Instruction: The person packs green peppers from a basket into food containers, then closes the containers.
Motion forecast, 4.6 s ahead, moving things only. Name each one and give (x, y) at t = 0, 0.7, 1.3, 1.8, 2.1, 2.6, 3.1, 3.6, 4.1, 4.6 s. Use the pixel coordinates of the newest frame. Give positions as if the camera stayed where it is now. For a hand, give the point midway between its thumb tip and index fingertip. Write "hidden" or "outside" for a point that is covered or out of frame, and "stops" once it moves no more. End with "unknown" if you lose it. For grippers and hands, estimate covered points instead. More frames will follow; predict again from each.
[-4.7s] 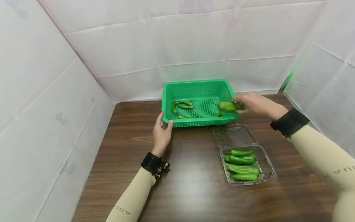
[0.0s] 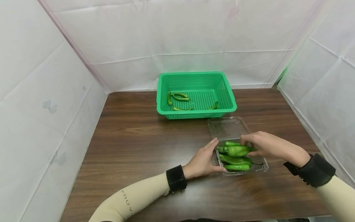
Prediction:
right hand: (242, 155) (242, 158) (245, 158) (240, 157) (236, 158) (237, 159) (237, 159) (232, 154) (229, 151) (218, 136)

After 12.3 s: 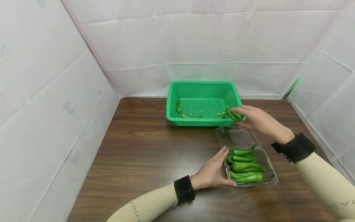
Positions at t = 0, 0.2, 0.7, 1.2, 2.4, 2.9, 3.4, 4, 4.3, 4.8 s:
pair of thin green peppers: (234, 115) (235, 118) (239, 128) (245, 139) (248, 160) stops
right hand: (231, 118) (232, 121) (236, 131) (243, 143) (246, 165) (245, 168) (246, 165) (245, 168) stops

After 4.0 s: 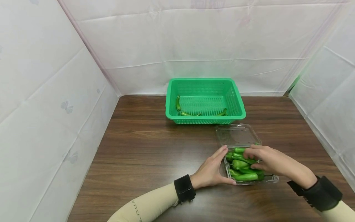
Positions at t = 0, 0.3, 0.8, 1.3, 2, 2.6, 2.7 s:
right hand: (245, 167) (245, 166) (245, 166) (241, 157) (237, 153) (228, 143) (225, 141)

